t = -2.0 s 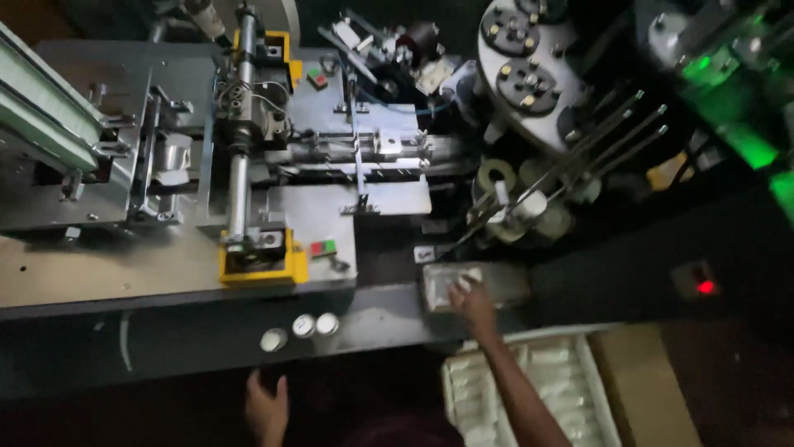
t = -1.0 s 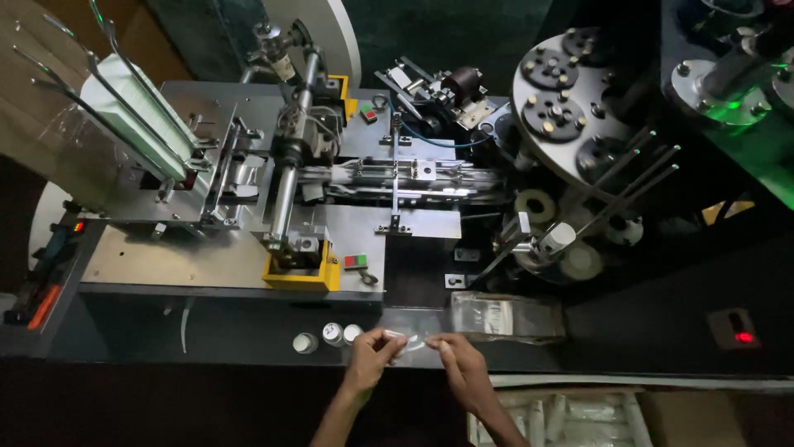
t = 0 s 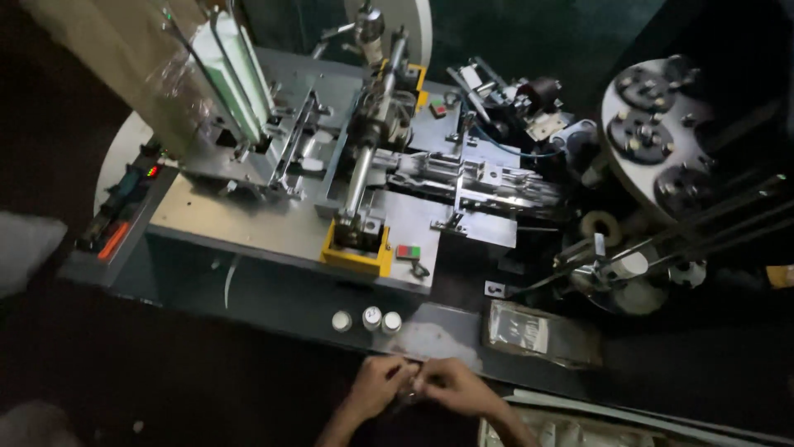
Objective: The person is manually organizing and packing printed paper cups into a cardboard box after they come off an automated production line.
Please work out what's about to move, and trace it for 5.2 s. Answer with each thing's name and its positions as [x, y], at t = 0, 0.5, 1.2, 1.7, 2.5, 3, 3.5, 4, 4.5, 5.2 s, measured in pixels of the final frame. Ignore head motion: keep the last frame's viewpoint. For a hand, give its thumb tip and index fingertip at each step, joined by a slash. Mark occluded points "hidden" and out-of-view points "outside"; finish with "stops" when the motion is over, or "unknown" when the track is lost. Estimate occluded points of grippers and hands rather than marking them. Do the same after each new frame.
short stack of white paper cups: [341, 322] [341, 322] [341, 322] [341, 322] [341, 322] [345, 327] [364, 333] [401, 346] [414, 356] [422, 381]
stack of white paper cups: [392, 323] [392, 323] [426, 363] [458, 368] hidden hidden hidden hidden hidden hidden
stack of printed paper cups: [629, 266] [629, 266] [629, 266] [629, 266] [629, 266] [710, 242] [492, 311] [430, 365] [425, 385] [433, 343]
clear plastic sleeve: [408, 387] [393, 354] [416, 360] [450, 359] hidden hidden hidden hidden hidden hidden
left hand: [414, 369]/[407, 369] [384, 333]/[387, 331] [396, 333]/[397, 336] unknown
right hand: [418, 394]/[417, 391] [412, 320]/[401, 320] unknown

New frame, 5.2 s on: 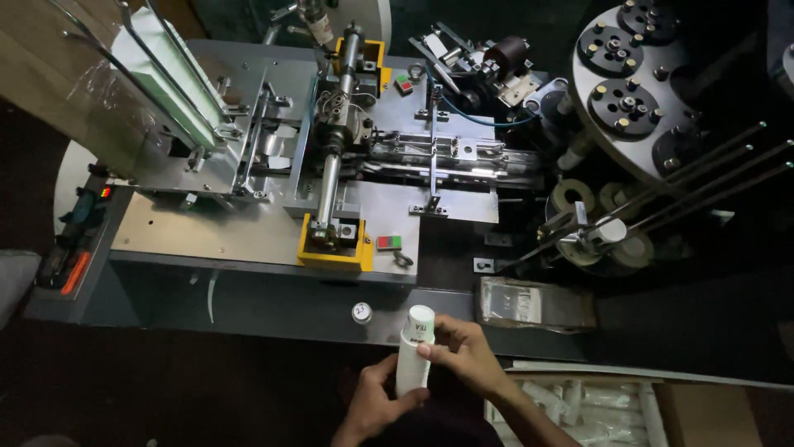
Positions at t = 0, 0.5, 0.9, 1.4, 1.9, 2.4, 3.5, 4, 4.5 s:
short stack of white paper cups: [413, 366] [404, 349] [407, 329] [389, 315] stops
stack of printed paper cups: [421, 327] [424, 330] [424, 321] [394, 310] [389, 310] [390, 309] [443, 196] stops
left hand: [426, 395]/[419, 366] [409, 377]/[394, 328] [390, 375]/[367, 325] [377, 347]/[368, 326] [385, 359]/[381, 348] [392, 360]/[387, 347] [363, 347]/[342, 326] [364, 334]/[341, 311] [370, 325]/[353, 307]
right hand: [422, 351]/[415, 334] [408, 366]/[406, 326] [399, 347]/[399, 323] [387, 325]/[385, 302] [387, 324]/[383, 299] [385, 322]/[382, 299] [434, 211]/[447, 197] [377, 319]/[390, 299] [385, 325]/[386, 301]

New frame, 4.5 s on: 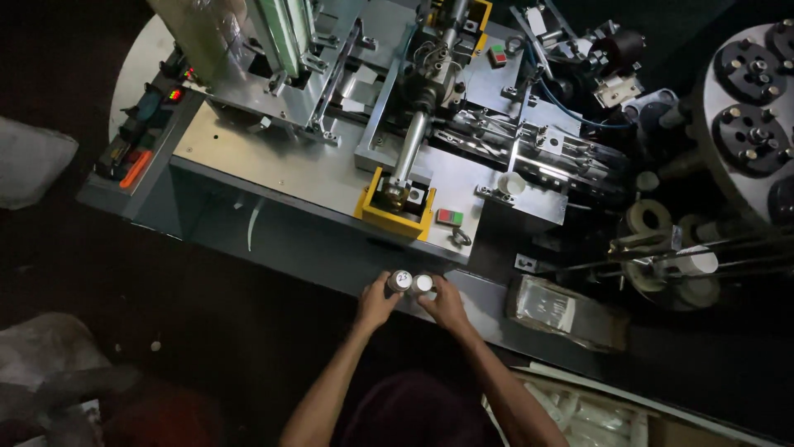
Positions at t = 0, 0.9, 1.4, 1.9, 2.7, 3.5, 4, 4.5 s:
short stack of white paper cups: [422, 286] [420, 287] [420, 287] [420, 287] [420, 287] [419, 299] [434, 326] [461, 405]
clear plastic sleeve: hidden [546, 305] [550, 299] [491, 312] [449, 366] [424, 314] [440, 328] [464, 396]
left hand: [402, 293]/[388, 271] [391, 355]/[384, 338] [478, 332]/[468, 307] [474, 304]/[466, 309] [442, 342]/[434, 353] [407, 302]/[407, 303] [419, 318]/[416, 319] [477, 356]/[478, 371]
right hand: [419, 298]/[424, 275] [539, 300]/[540, 304] [553, 304]/[553, 298] [507, 317]/[515, 297] [459, 351]/[456, 354] [435, 296]/[434, 297] [429, 326]/[434, 322] [474, 347]/[464, 349]

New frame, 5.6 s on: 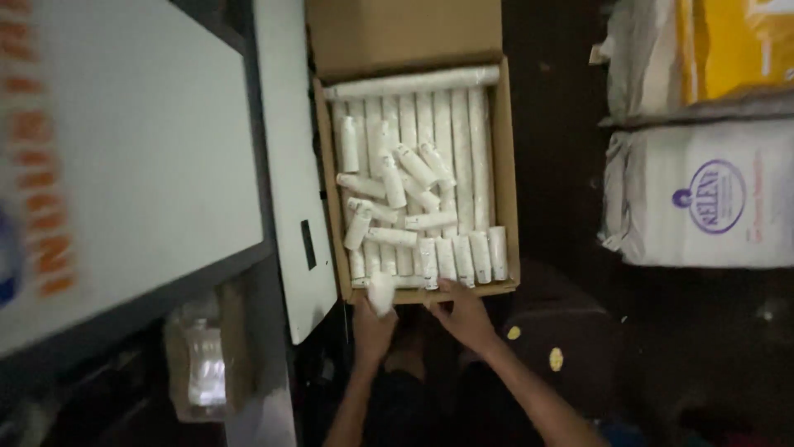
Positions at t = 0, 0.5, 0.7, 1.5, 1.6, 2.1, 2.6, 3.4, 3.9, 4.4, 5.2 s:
short stack of white paper cups: [381, 293] [371, 224] [367, 234] [361, 283] [368, 285] [380, 259] [373, 248] [360, 251] [363, 253] stops
clear plastic sleeve: [381, 293] [371, 226] [367, 236] [360, 284] [366, 287] [380, 261] [373, 250] [360, 251] [363, 253] stops
wrapped pack of paper cups: [359, 227] [359, 227] [356, 235] [391, 246] [391, 246] [391, 246] [391, 246] [377, 243] [382, 261] stops
wrapped pack of paper cups: [392, 236] [392, 236] [401, 234] [383, 228] [383, 228] [384, 227] [410, 252] [391, 245] [395, 266] [397, 260] [397, 260]
wrapped pack of paper cups: [431, 221] [429, 208] [427, 209] [416, 224] [420, 226] [424, 209] [424, 209] [409, 257] [413, 270] [415, 259] [415, 259]
wrapped pack of paper cups: [372, 210] [372, 210] [372, 210] [372, 210] [372, 210] [372, 210] [372, 210] [372, 210] [372, 210] [360, 205] [379, 283]
wrapped pack of paper cups: [393, 181] [393, 181] [393, 181] [393, 181] [393, 181] [393, 181] [393, 181] [393, 181] [393, 181] [383, 176] [423, 275]
left hand: [392, 309]/[375, 293] [386, 231]/[352, 211] [386, 233]/[355, 227] [377, 277]/[355, 275] [380, 275]/[374, 280] [383, 263]/[373, 261] [384, 253]/[360, 237] [364, 250]/[348, 240] [373, 250]/[376, 232] [373, 219]/[373, 207] [377, 288]/[385, 265]
right hand: [426, 302]/[436, 280] [406, 241]/[421, 201] [412, 239]/[420, 201] [424, 236]/[419, 216] [426, 235]/[418, 217] [403, 242]/[399, 223] [421, 251]/[404, 240] [393, 235]/[375, 217] [402, 257]/[388, 230] [398, 200]/[400, 174] [447, 289]/[439, 268]

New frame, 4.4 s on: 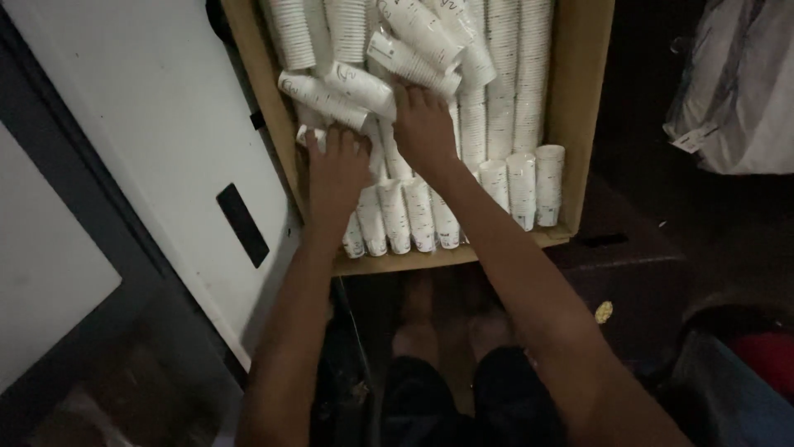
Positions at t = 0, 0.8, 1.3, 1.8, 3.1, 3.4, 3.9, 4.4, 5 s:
wrapped pack of paper cups: [335, 140] [381, 258] stops
wrapped pack of paper cups: [368, 91] [446, 253] [435, 250] stops
wrapped pack of paper cups: [323, 99] [323, 99] [323, 99] [328, 109] [541, 241] [547, 244] [508, 246] [496, 247] [495, 250]
wrapped pack of paper cups: [413, 66] [413, 66] [413, 66] [468, 131] [640, 257] [640, 260] [597, 239] [566, 239] [563, 240]
left hand: [359, 165]/[358, 143] [377, 269]/[386, 237] [389, 260]/[378, 226] [355, 141]/[363, 109] [531, 245]/[553, 226] [542, 251]/[559, 228] [506, 256]/[516, 231] [495, 253]/[504, 228] [505, 264]/[504, 228]
right hand: [398, 128]/[399, 80] [481, 264]/[468, 235] [454, 235]/[451, 202] [480, 155]/[480, 124] [649, 275]/[642, 241] [641, 279]/[640, 248] [607, 241]/[616, 207] [589, 228]/[575, 218] [583, 223]/[595, 214]

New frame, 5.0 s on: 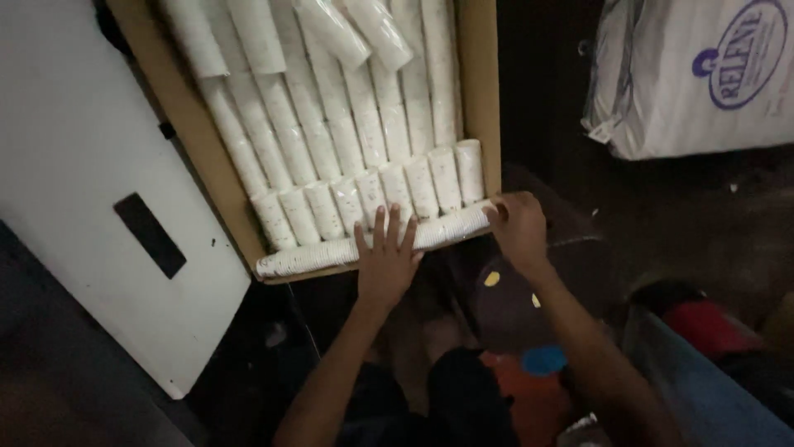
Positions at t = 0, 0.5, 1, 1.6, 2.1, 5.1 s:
wrapped pack of paper cups: [462, 222] [433, 217] [433, 217] [433, 217] [433, 217] hidden
wrapped pack of paper cups: [334, 29] [334, 29] [330, 26] [437, 96] [435, 130] hidden
wrapped pack of paper cups: [380, 30] [380, 30] [363, 12] [454, 90] [449, 110] hidden
wrapped pack of paper cups: [198, 35] [198, 35] [192, 31] [361, 124] [380, 132] hidden
wrapped pack of paper cups: [258, 34] [258, 34] [261, 29] [387, 117] [408, 135] hidden
left hand: [419, 253]/[412, 217] [337, 208]/[312, 173] [250, 50]/[148, 31] [334, 112]/[375, 85] [375, 123]/[358, 73] outside
right hand: [485, 207]/[496, 197] [411, 187]/[413, 158] [316, 64]/outside [455, 107]/[408, 99] [386, 110]/[380, 78] unknown

